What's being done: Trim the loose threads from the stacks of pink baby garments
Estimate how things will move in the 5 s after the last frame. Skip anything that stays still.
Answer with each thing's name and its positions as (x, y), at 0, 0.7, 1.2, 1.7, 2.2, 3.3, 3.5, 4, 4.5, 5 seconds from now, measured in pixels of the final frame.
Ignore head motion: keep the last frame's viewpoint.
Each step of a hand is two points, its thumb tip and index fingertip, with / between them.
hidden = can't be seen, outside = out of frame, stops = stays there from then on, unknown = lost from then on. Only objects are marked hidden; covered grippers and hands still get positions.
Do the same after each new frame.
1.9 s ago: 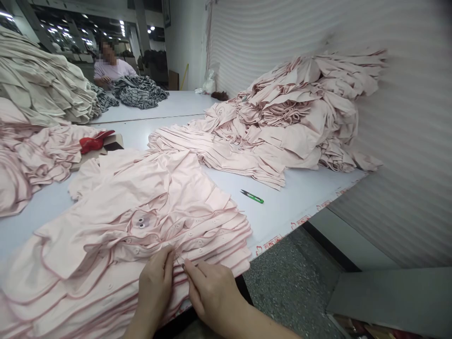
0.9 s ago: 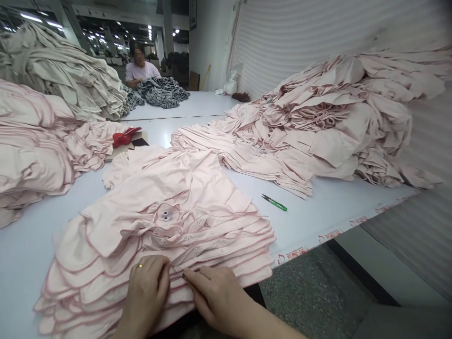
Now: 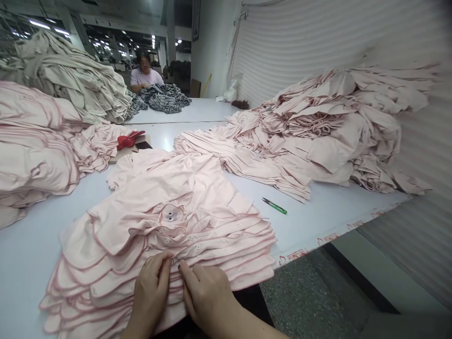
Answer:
small yellow-handled metal tool: (180, 268) (173, 272) (151, 280) (163, 273) hidden (235, 205) (229, 199) (236, 196) (236, 214) (240, 212)
stack of pink baby garments with dark pink trim: (165, 235) (165, 240) (165, 240) (167, 240) (167, 233) (172, 195) (176, 193) (178, 191) stops
left hand: (169, 260)/(172, 255) (158, 268)/(156, 260) (142, 267)/(147, 263) (148, 262)/(151, 263) (151, 249)/(150, 253) unknown
right hand: (189, 285)/(181, 262) (185, 291)/(172, 271) (163, 296)/(153, 275) (173, 287)/(159, 268) (174, 278)/(165, 258) (238, 207)/(237, 208) (232, 200)/(233, 202) (237, 200)/(235, 196) (240, 225)/(236, 210) (249, 222)/(240, 212)

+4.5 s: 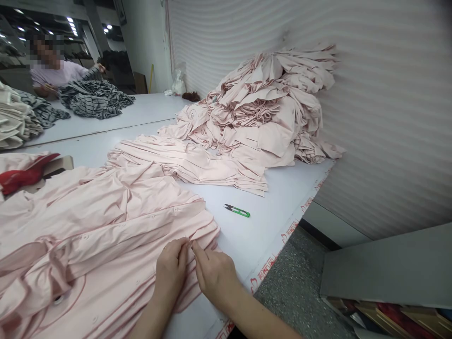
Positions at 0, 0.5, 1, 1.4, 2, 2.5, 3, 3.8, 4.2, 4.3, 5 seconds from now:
small yellow-handled metal tool: (193, 247) (194, 248) (180, 262) (167, 275) (152, 294) (138, 312) (119, 327) outside outside outside (193, 236)
stack of pink baby garments with dark pink trim: (102, 250) (99, 254) (93, 267) (86, 274) (81, 284) (79, 299) (81, 305) (80, 313) (77, 317) (68, 321) (89, 268)
left hand: (187, 245)/(191, 244) (181, 247)/(181, 245) (165, 271)/(171, 263) (153, 272)/(152, 264) (140, 295)/(147, 288) (107, 314)/(110, 314) (102, 322)/(109, 320) outside outside outside (177, 272)/(183, 264)
right hand: (198, 262)/(192, 241) (206, 259)/(195, 247) (183, 282)/(175, 257) (177, 286)/(166, 274) (159, 298)/(151, 276) (147, 324)/(133, 306) outside/(117, 318) outside outside outside (198, 240)/(192, 236)

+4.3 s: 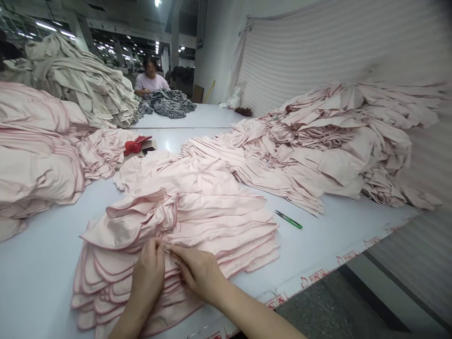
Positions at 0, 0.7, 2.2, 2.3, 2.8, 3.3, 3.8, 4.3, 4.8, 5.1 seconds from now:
small yellow-handled metal tool: (170, 251) (253, 221) hidden hidden (257, 240) (250, 243) (244, 246) (244, 231) (240, 240) (238, 246)
stack of pink baby garments with dark pink trim: (178, 235) (188, 211) (195, 204) (193, 204) (198, 210) (193, 216) (190, 222) (185, 226) (182, 229) (181, 230)
left hand: (160, 242)/(162, 244) (242, 240)/(245, 237) (249, 228)/(249, 228) (247, 230)/(247, 231) (235, 234)/(235, 234) (236, 242)/(238, 240) (227, 240)/(225, 237) (215, 243)/(217, 244) (216, 245)/(220, 245) (218, 251)/(222, 252)
right hand: (184, 262)/(173, 247) (258, 226)/(250, 222) (254, 238)/(249, 222) (255, 238)/(248, 224) (264, 249)/(253, 236) (248, 257)/(240, 239) (255, 259)/(244, 242) (247, 229)/(240, 223) (230, 266)/(221, 248) (230, 262)/(222, 244)

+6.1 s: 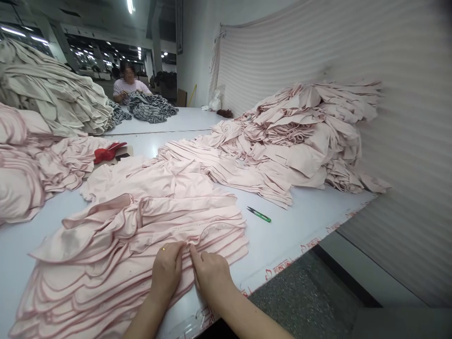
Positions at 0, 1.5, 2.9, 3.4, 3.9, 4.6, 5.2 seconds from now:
small yellow-handled metal tool: hidden hidden hidden hidden hidden (223, 219) (234, 226)
stack of pink baby garments with dark pink trim: (145, 238) (146, 243) (151, 245) (160, 230) (168, 216) (165, 212) (170, 215)
left hand: (180, 247)/(186, 244) (160, 260)/(163, 258) (130, 276)/(135, 278) unknown
right hand: (198, 266)/(190, 246) (176, 280)/(168, 263) (158, 293)/(146, 276) unknown

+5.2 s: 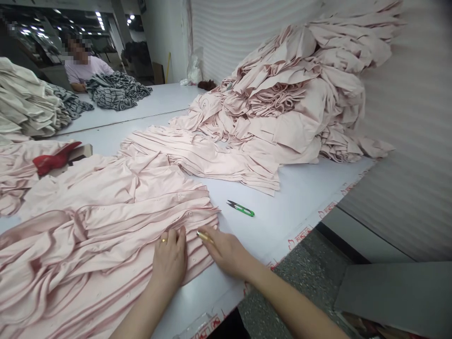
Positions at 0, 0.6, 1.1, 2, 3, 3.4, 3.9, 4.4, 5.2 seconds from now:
small yellow-handled metal tool: (203, 235) (198, 247) (195, 240) hidden (168, 267) (157, 276) (142, 287) hidden hidden
stack of pink baby garments with dark pink trim: (114, 240) (115, 239) (114, 238) (104, 249) (94, 269) (93, 271) (92, 273) (93, 278) (97, 284)
left hand: (179, 243)/(184, 228) (182, 236)/(184, 235) (186, 239)/(190, 240) (164, 263)/(169, 255) (141, 273)/(142, 271) (128, 283)/(135, 278) (126, 278)/(132, 272) (94, 313)/(104, 306) (95, 320)/(107, 313)
right hand: (204, 240)/(198, 232) (205, 256)/(196, 242) (204, 254)/(193, 237) (182, 269)/(177, 247) (173, 278)/(166, 264) (153, 304)/(144, 281) (151, 295)/(142, 279) (124, 324)/(116, 300) (129, 316)/(122, 285)

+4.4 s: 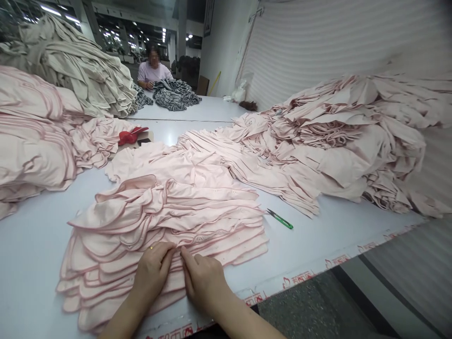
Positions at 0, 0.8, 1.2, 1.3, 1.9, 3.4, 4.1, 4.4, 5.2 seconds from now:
small yellow-handled metal tool: hidden hidden hidden (177, 261) hidden (231, 205) (259, 241) (246, 232) (246, 233)
stack of pink baby garments with dark pink trim: (169, 228) (170, 234) (170, 234) (170, 234) (171, 235) (174, 209) (196, 206) (196, 205) (190, 205)
left hand: (174, 251)/(177, 250) (173, 257)/(178, 256) (164, 248)/(167, 244) (154, 256)/(156, 254) (150, 267)/(155, 267) unknown
right hand: (189, 270)/(181, 251) (191, 266)/(184, 243) (186, 264)/(180, 249) (181, 270)/(174, 258) (171, 278)/(161, 256) (232, 209)/(228, 207) (261, 244)/(252, 234) (250, 237)/(244, 226) (253, 239)/(244, 226)

